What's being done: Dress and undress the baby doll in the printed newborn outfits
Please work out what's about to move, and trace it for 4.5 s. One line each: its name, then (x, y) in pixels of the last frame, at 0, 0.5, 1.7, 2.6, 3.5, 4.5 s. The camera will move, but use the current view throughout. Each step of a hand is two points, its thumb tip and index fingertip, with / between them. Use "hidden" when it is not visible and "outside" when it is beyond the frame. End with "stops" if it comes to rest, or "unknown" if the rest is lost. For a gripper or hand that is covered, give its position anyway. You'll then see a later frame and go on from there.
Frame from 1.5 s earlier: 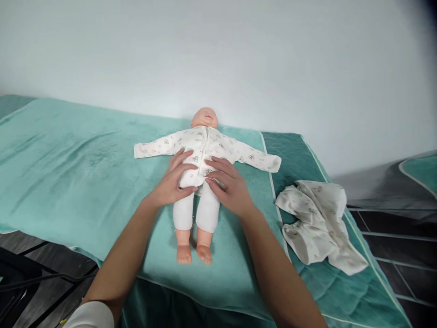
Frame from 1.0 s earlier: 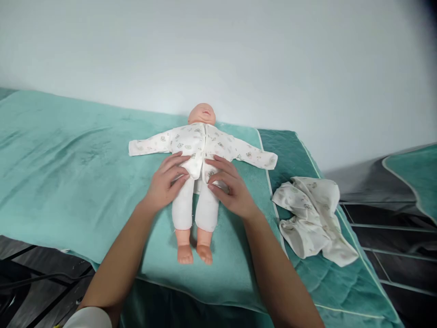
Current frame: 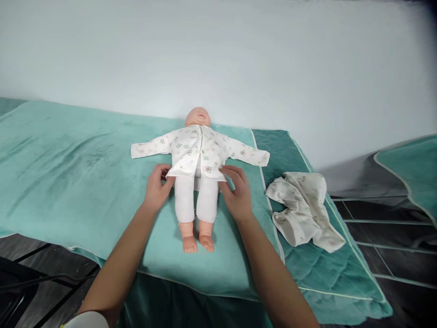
printed white baby shirt: (205, 152) (223, 155) (223, 147) stops
printed white baby pants: (302, 208) (302, 208) (297, 214) (208, 207) (180, 252) (186, 235)
left hand: (173, 174)/(173, 171) (155, 159)/(158, 158) (168, 197)/(173, 184) (172, 159)/(170, 151) (205, 183)/(195, 142) (206, 161)/(206, 157)
right hand: (221, 179)/(218, 171) (232, 166)/(233, 168) (302, 185)/(301, 190) (241, 224)/(230, 197) (194, 161)/(196, 159) (202, 182)/(198, 173)

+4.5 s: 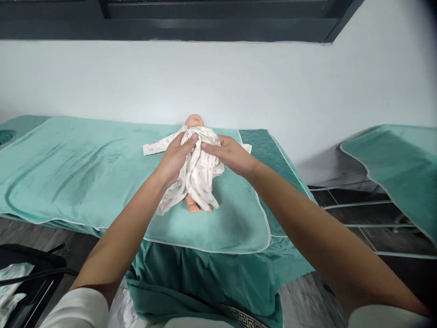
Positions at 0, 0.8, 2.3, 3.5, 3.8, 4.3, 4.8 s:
printed white baby pants: (195, 169) (210, 170) (210, 194) (200, 177) (199, 176) stops
left hand: (203, 134)/(203, 137) (210, 172)/(209, 168) (211, 197)/(213, 186) (196, 160)/(195, 162) (201, 168)/(199, 164) (204, 151)/(202, 154) (203, 147)/(198, 153)
right hand: (201, 145)/(199, 148) (214, 136)/(207, 140) (215, 182)/(216, 182) (215, 160)/(213, 152) (207, 167)/(198, 157) (203, 153)/(206, 153) (199, 160)/(199, 159)

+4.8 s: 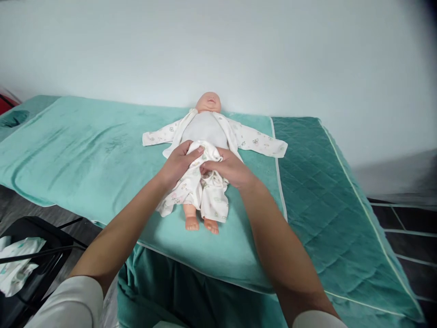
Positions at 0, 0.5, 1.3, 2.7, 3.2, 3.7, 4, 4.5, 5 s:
printed white baby pants: (198, 183) (197, 185) (200, 194) (200, 219) (196, 209) (196, 190) (196, 185) stops
left hand: (206, 146)/(201, 152) (199, 151)/(198, 152) (198, 171)/(198, 168) (178, 223)/(179, 222) (172, 192)/(174, 190) (174, 164)/(177, 160) (177, 158)/(181, 154) (171, 145)/(172, 146) (171, 126)/(169, 136)
right hand: (201, 164)/(201, 161) (198, 166)/(195, 155) (196, 174)/(195, 167) (200, 192)/(198, 194) (197, 184)/(198, 185) (198, 173)/(203, 173) (200, 168)/(204, 167) (231, 138)/(235, 137) (230, 142)/(236, 146)

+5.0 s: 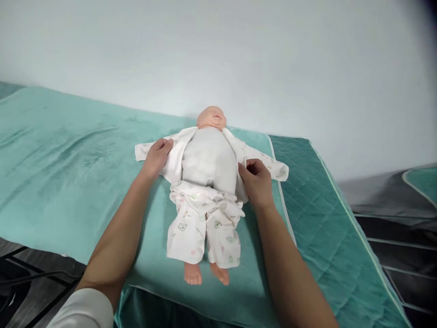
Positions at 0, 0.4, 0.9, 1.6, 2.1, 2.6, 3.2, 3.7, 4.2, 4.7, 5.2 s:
printed white baby shirt: (241, 155) (244, 157) (249, 159) (263, 162) stops
printed white baby pants: (206, 219) (206, 219) (206, 219) (205, 220) (207, 204) (204, 195) (205, 200) stops
left hand: (171, 139)/(167, 150) (154, 149)/(150, 153) (191, 164)/(189, 166) (195, 190)/(186, 188) (195, 164)/(188, 165) (180, 145)/(174, 148) (184, 166)/(180, 168) (186, 172)/(188, 169) (190, 164)/(182, 164) (192, 166)/(185, 159) (185, 156)/(185, 152)
right hand: (238, 163)/(243, 167) (258, 165)/(267, 163) (256, 175)/(257, 164) (225, 191)/(224, 190) (229, 175)/(238, 181) (238, 161)/(244, 161) (230, 178)/(234, 170) (230, 177)/(235, 170) (230, 173)/(238, 169) (234, 171)/(239, 166) (236, 166)/(239, 163)

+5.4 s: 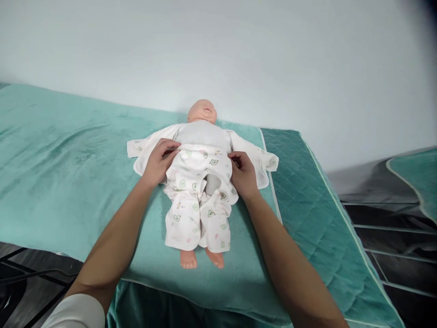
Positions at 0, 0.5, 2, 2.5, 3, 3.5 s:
printed white baby pants: (200, 192) (201, 194) (200, 184) stops
left hand: (180, 151)/(182, 148) (184, 154)/(182, 152) (186, 128)/(183, 131) (181, 133)/(191, 128) (174, 150)/(178, 144) (182, 156)/(184, 152)
right hand: (227, 159)/(229, 157) (223, 161)/(225, 157) (218, 134)/(222, 141) (218, 137)/(216, 130) (223, 157)/(221, 155) (221, 155)/(219, 155)

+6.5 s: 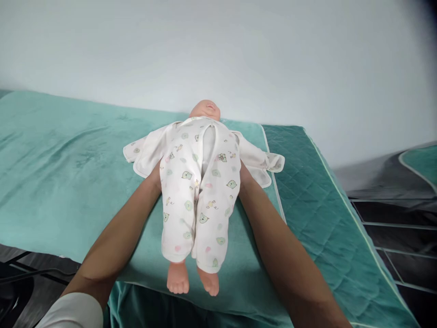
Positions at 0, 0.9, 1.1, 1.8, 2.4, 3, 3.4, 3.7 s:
right hand: (218, 148)/(214, 148) (218, 153)/(223, 158) (221, 149)/(223, 145) (213, 126)/(216, 131) (214, 135)/(218, 138) (216, 127)/(219, 131) (216, 130)/(211, 129) (223, 163)/(216, 153)

